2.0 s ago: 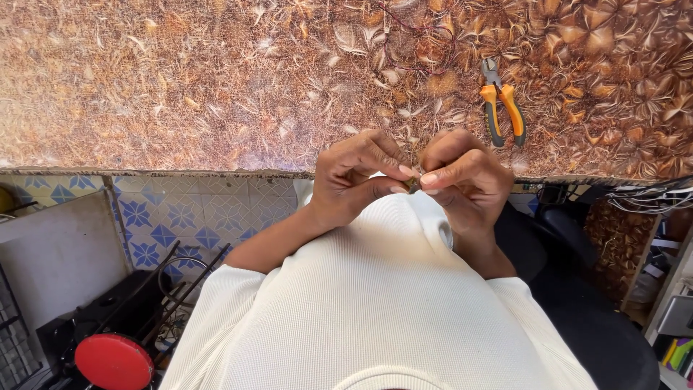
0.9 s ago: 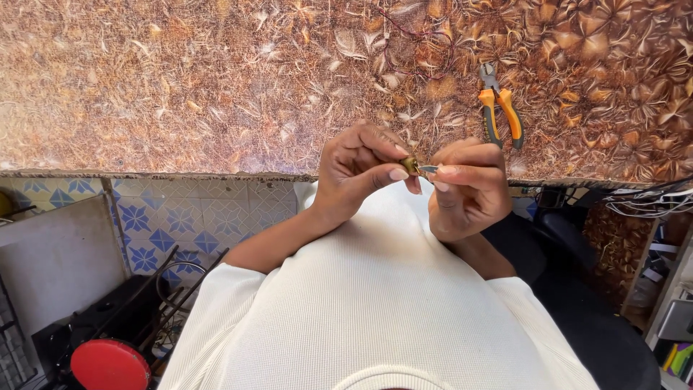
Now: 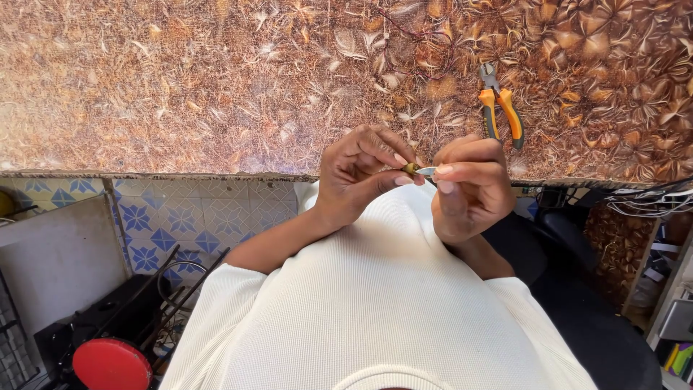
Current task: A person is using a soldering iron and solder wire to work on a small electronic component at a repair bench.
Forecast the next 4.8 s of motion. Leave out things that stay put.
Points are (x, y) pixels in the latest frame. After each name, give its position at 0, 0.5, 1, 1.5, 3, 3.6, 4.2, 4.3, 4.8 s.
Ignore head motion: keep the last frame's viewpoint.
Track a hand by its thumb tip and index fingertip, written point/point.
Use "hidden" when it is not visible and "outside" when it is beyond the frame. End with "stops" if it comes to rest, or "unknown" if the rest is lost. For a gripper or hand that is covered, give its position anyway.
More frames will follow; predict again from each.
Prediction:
small olive-brass electronic component: (412, 169) (410, 169) (413, 163) (412, 158) stops
small thin metal blade: (426, 171) (420, 167) (424, 167) (423, 165) (425, 147) (421, 155) (419, 152) stops
left hand: (411, 178)/(399, 165) (408, 178)/(398, 167) (408, 173)/(400, 161) (406, 168)/(400, 152) (405, 164)/(404, 149) (398, 152)/(404, 138) stops
right hand: (446, 177)/(439, 171) (430, 163)/(426, 162) (428, 167)/(432, 168) (433, 165)/(435, 167) (416, 158)/(423, 157) (425, 160)/(430, 156) (427, 149)/(425, 156) (425, 148)/(424, 155) (478, 127)/(479, 125)

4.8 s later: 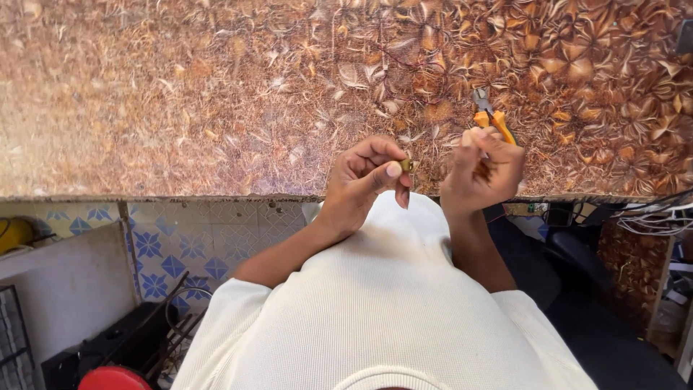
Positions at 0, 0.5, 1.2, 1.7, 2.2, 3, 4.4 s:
small olive-brass electronic component: (407, 166) (404, 164) (406, 165) (412, 192) (414, 195) (411, 191) (410, 183)
small thin metal blade: (416, 161) (419, 159) (432, 175) hidden hidden hidden hidden
left hand: (397, 167)/(401, 157) (389, 161)/(404, 151) (396, 164)/(403, 153) (400, 193)/(406, 190) (401, 196)/(407, 193) (398, 187)/(405, 182) (399, 182)/(409, 170)
right hand: (467, 139)/(468, 138) (438, 158)/(426, 153) (439, 168)/(428, 171) (431, 189)/(422, 183) (432, 196)/(430, 191) (429, 192)/(426, 192) (428, 188)/(429, 189)

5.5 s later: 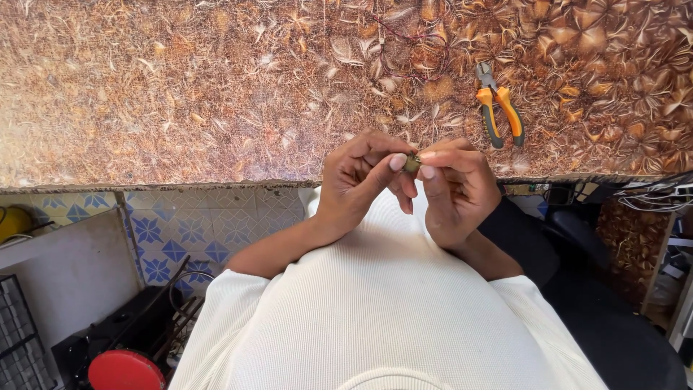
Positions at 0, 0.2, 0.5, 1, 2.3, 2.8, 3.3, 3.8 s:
small olive-brass electronic component: (412, 164) (414, 164) (409, 161) (405, 157) (405, 153) (405, 151) (429, 118) (437, 128)
left hand: (398, 160)/(413, 148) (401, 157)/(415, 147) (398, 154)/(411, 144) (395, 152)/(408, 143) (395, 150)/(404, 139) (394, 147)/(407, 138) (410, 114)/(415, 113) (427, 126)/(432, 124)
right hand: (432, 165)/(426, 160) (441, 166)/(434, 161) (430, 163)/(426, 160) (431, 164)/(425, 158) (424, 155)/(419, 150) (430, 145)/(423, 139) (446, 119)/(439, 107) (558, 196)/(543, 196)

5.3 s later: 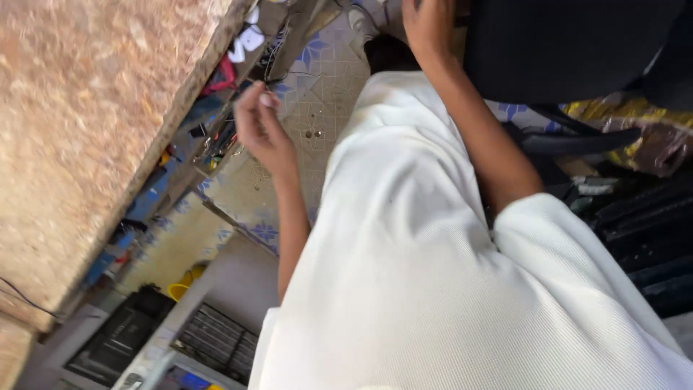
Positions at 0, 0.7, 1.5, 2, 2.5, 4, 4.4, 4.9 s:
solder wire spool with yellow label: hidden hidden hidden (292, 84) outside outside outside outside
left hand: (264, 98)/(263, 85) (314, 66)/(294, 45) outside/(299, 1) (275, 74)/(279, 64) outside outside outside outside

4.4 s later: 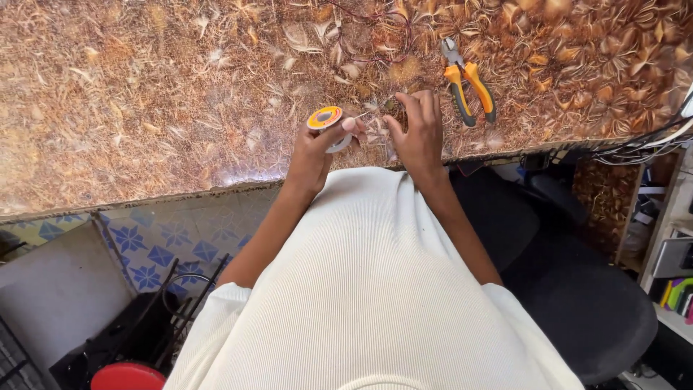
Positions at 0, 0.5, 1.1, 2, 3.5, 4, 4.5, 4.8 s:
small olive-brass electronic component: (391, 106) (394, 116) (414, 151) (429, 179) (401, 168) (398, 159) (399, 154) (412, 155)
solder wire spool with yellow label: (325, 120) (332, 136) (334, 165) (355, 233) (342, 223) (344, 212) (343, 204) (357, 201)
left hand: (351, 129)/(356, 127) (369, 147)/(371, 142) (378, 177)/(378, 181) (404, 225)/(399, 218) (380, 199)/(372, 210) (391, 201)/(374, 189) (390, 197)/(374, 188) (402, 194)/(387, 184)
right hand: (389, 114)/(399, 97) (399, 112)/(392, 109) (425, 150)/(422, 134) (428, 195)/(429, 190) (688, 150)/(682, 150) outside outside/(685, 271) (680, 273)/(656, 255)

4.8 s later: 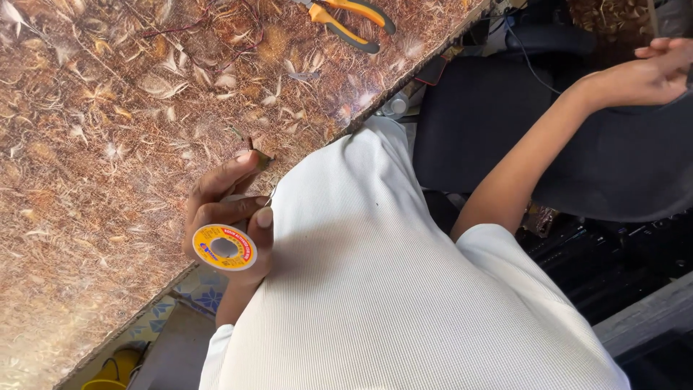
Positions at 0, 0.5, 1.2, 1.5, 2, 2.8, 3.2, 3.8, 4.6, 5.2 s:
small olive-brass electronic component: (262, 159) (276, 155) (287, 132) (276, 120) (276, 108) (257, 115) (267, 132) (244, 190) (243, 221) (237, 222)
solder wire spool with yellow label: (224, 247) (238, 242) (250, 218) (245, 205) (247, 189) (221, 200) (220, 213) (202, 269) (232, 305) (230, 305)
soldering iron: hidden (561, 55) (478, 54) (464, 45) (478, 55) (502, 72) (595, 86) (549, 110) (418, 179) (408, 170)
left hand: (261, 213)/(260, 202) (279, 207)/(271, 199) (291, 181)/(280, 180) (284, 166)/(273, 168) (283, 151)/(270, 158) (263, 164)/(248, 163) (263, 181)/(253, 178) (229, 241)/(244, 230) (236, 267)/(250, 264) (235, 265)/(246, 263)
right hand: (692, 56)/(658, 50) (547, 62)/(556, 43) (479, 61)/(478, 40) (459, 45)/(470, 42) (466, 50)/(464, 44) (498, 69)/(505, 65) (629, 76)/(613, 80) unknown

